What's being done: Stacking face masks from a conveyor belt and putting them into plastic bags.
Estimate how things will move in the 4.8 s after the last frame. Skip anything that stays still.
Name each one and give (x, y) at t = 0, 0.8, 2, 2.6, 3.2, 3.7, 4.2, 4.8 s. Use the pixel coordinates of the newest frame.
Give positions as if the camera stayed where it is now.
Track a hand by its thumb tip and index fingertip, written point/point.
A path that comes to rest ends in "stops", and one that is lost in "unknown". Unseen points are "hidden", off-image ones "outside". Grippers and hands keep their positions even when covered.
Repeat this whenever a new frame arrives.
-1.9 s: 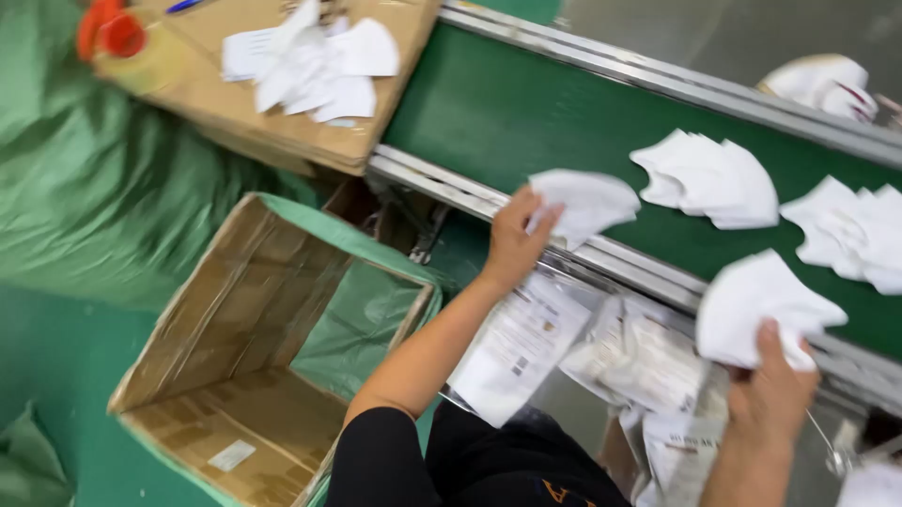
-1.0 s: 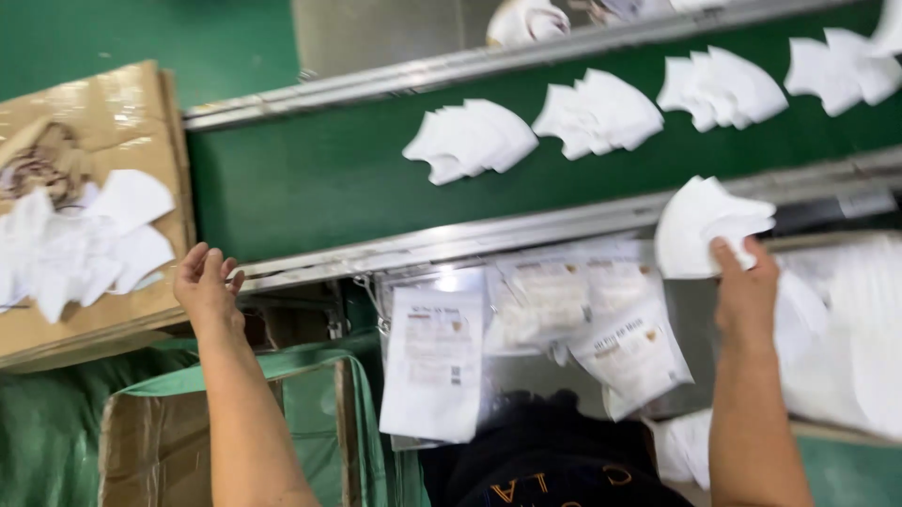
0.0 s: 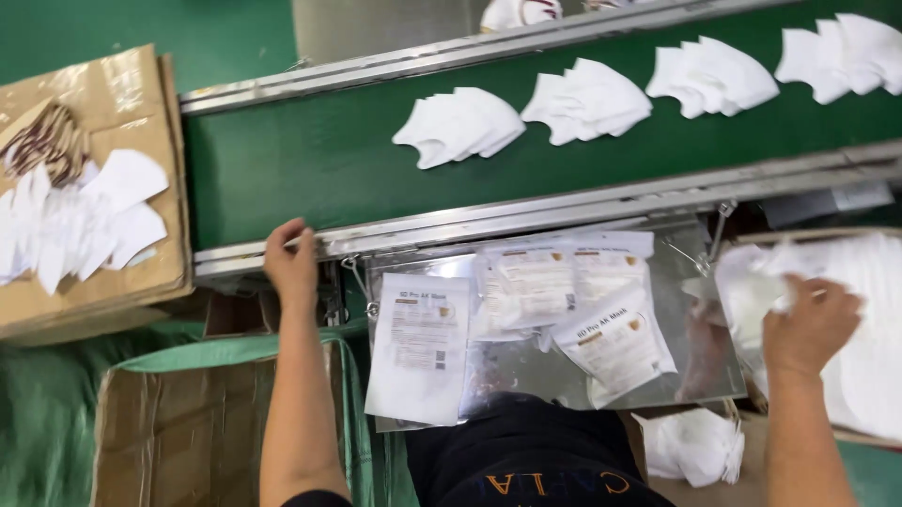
bunch of white face masks: (459, 127) (459, 127) (459, 127) (339, 122) (313, 118) (260, 140) (250, 161) (279, 188)
left hand: (308, 232)/(298, 222) (298, 145)/(273, 150) (285, 146)/(268, 152) (293, 139)/(282, 164) (289, 133)/(287, 164) (261, 156)/(258, 179) (279, 175)/(271, 172) (301, 199)/(293, 192)
right hand: (786, 312)/(786, 286) (720, 181)/(755, 158) (686, 88)/(720, 57) (625, 111)/(647, 80) (574, 94)/(592, 74) (528, 89)/(543, 85) (462, 124)/(464, 110) (382, 133)/(379, 122)

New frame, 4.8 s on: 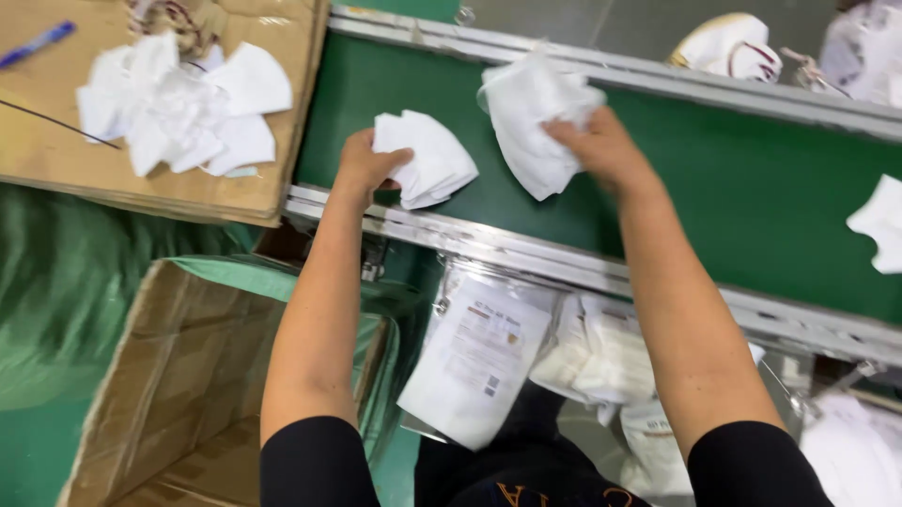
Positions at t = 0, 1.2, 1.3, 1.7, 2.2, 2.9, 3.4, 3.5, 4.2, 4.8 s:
bunch of white face masks: (426, 158) (667, 191) (650, 186) (656, 205) (631, 189) (623, 184) (623, 188) (616, 192) (567, 199) (523, 179)
left hand: (411, 154)/(403, 140) (656, 175)/(646, 161) (616, 177)/(624, 145) (621, 154)/(615, 144) (573, 139)/(570, 136) (581, 219)/(599, 123) (591, 219)/(608, 129) (592, 223)/(607, 127) (539, 226)/(544, 127) (499, 215)/(482, 117)
right hand: (546, 128)/(542, 111) (627, 231)/(673, 165) (624, 234)/(660, 171) (663, 202)/(661, 166) (652, 198)/(651, 163) (615, 223)/(676, 129) (579, 217)/(632, 108) (578, 222)/(620, 130) (525, 221)/(581, 115) (514, 201)/(539, 132)

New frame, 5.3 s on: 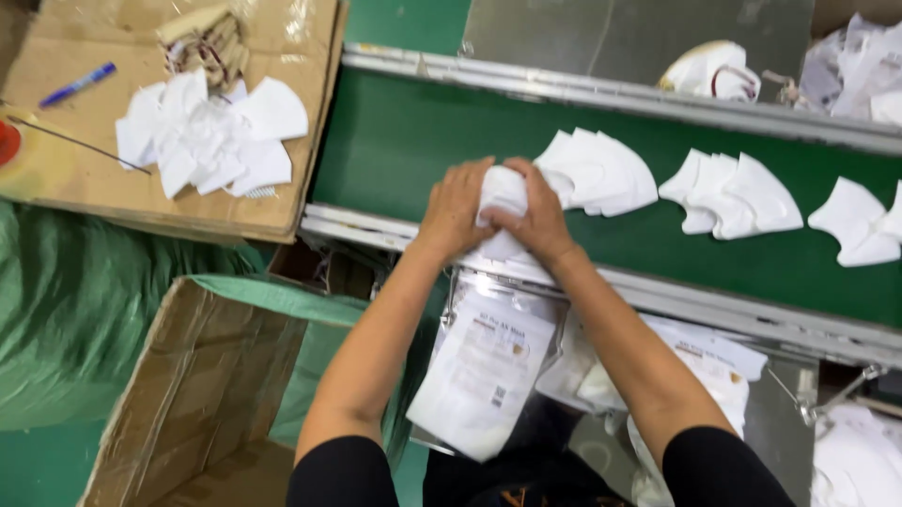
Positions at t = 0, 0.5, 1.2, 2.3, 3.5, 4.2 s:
bunch of white face masks: (502, 207) (596, 272) (678, 412) (826, 445) (821, 485) (821, 485)
bunch of white face masks: (599, 172) (599, 172) (599, 172) (599, 172) (475, 152) (540, 194)
left hand: (495, 227)/(488, 157) (454, 233)/(432, 170) (595, 459)/(624, 327) (651, 375)/(651, 332) (457, 158)/(411, 130) (515, 174)/(516, 179)
right hand: (487, 213)/(510, 165) (575, 224)/(561, 203) (615, 396)/(620, 375) (829, 450)/(837, 412) (683, 169)/(694, 160) (538, 214)/(564, 179)

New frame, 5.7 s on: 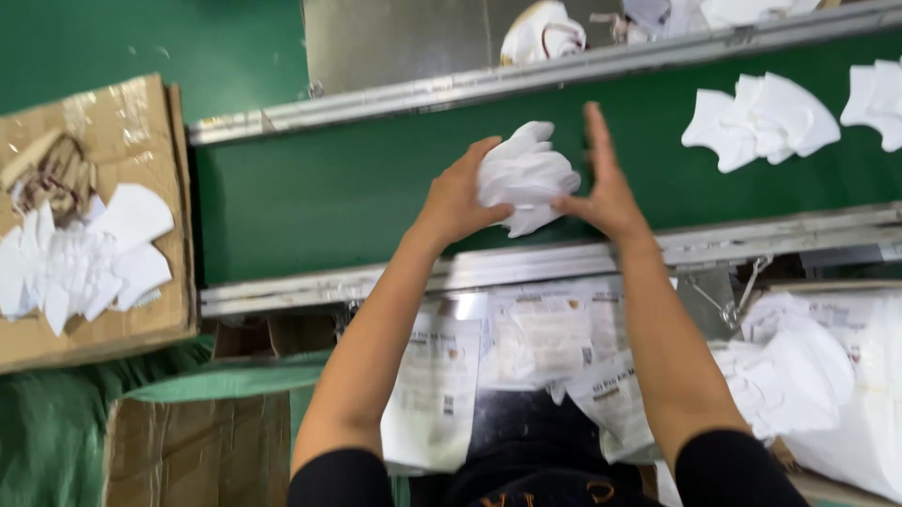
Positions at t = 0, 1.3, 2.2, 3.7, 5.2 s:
bunch of white face masks: (526, 179) (512, 197) (440, 243) (460, 321) (473, 342)
printed plastic mask bag: (430, 387) (430, 387) (430, 387) (428, 349) (428, 375)
left hand: (510, 206)/(493, 140) (377, 223)/(365, 207) (458, 245)/(439, 185) (429, 353)/(420, 345) (435, 378)/(433, 366)
right hand: (542, 207)/(594, 107) (468, 165)/(476, 147) (476, 245)/(467, 203) (466, 301)/(465, 267) (521, 302)/(496, 257)

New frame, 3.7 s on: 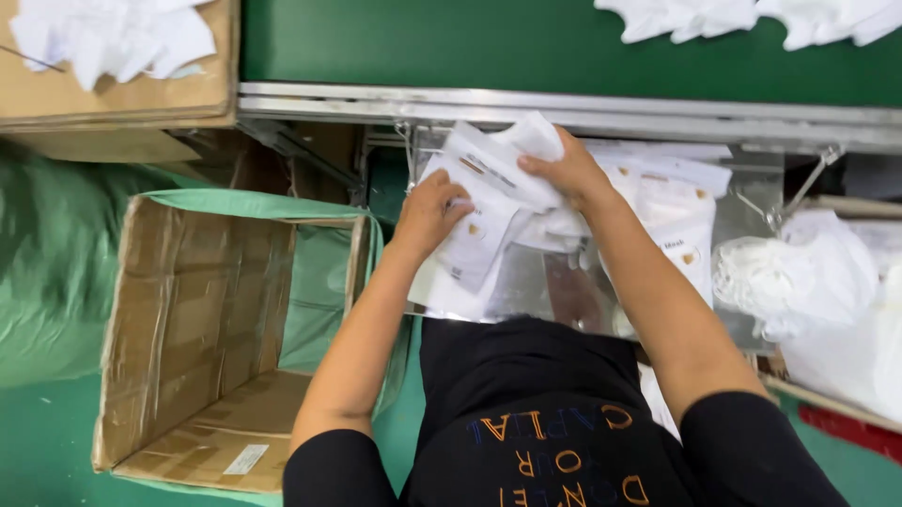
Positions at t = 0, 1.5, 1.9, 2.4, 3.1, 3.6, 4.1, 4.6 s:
bunch of white face masks: (533, 152) (566, 146) (554, 170) (525, 99) (540, 160) (545, 177) (542, 175) hidden
printed plastic mask bag: (476, 204) (478, 220) (501, 236) (488, 175) (518, 193) (522, 212) (527, 205) (534, 215)
left hand: (474, 212)/(466, 203) (481, 228)/(483, 214) (515, 227)/(519, 214) (542, 178)/(543, 166) (527, 193)/(510, 150) (534, 200)/(519, 159) (538, 204)/(527, 164) (537, 216)/(533, 174)
right hand: (520, 170)/(524, 139) (586, 163)/(573, 110) (549, 168)/(536, 135) (537, 139)/(532, 78) (574, 203)/(546, 166) (573, 215)/(556, 168) (559, 199)/(553, 186) (558, 217)/(551, 205)

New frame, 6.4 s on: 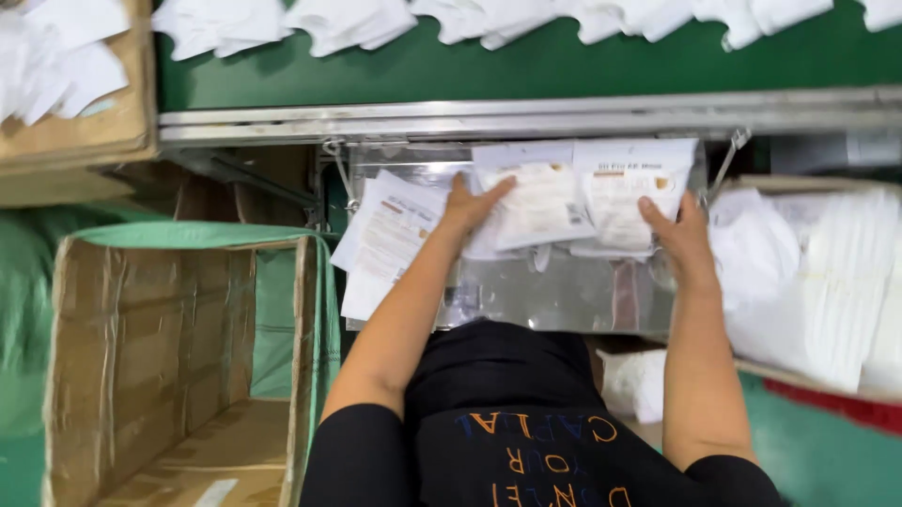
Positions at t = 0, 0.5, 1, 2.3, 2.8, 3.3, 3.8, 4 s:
bunch of white face masks: (221, 24) (221, 24) hidden (290, 110) (290, 123) (329, 130) (430, 133) (442, 115)
printed plastic mask bag: (533, 201) (489, 172) hidden hidden hidden hidden hidden hidden
bunch of filled mask bags: (613, 197) (437, 217) hidden hidden hidden hidden hidden hidden
left hand: (515, 183)/(461, 174) (464, 202)/(443, 158) outside (284, 132)/(256, 127) (311, 138)/(280, 137) (339, 130)/(334, 146) (427, 135)/(382, 110) (446, 135)/(404, 86)

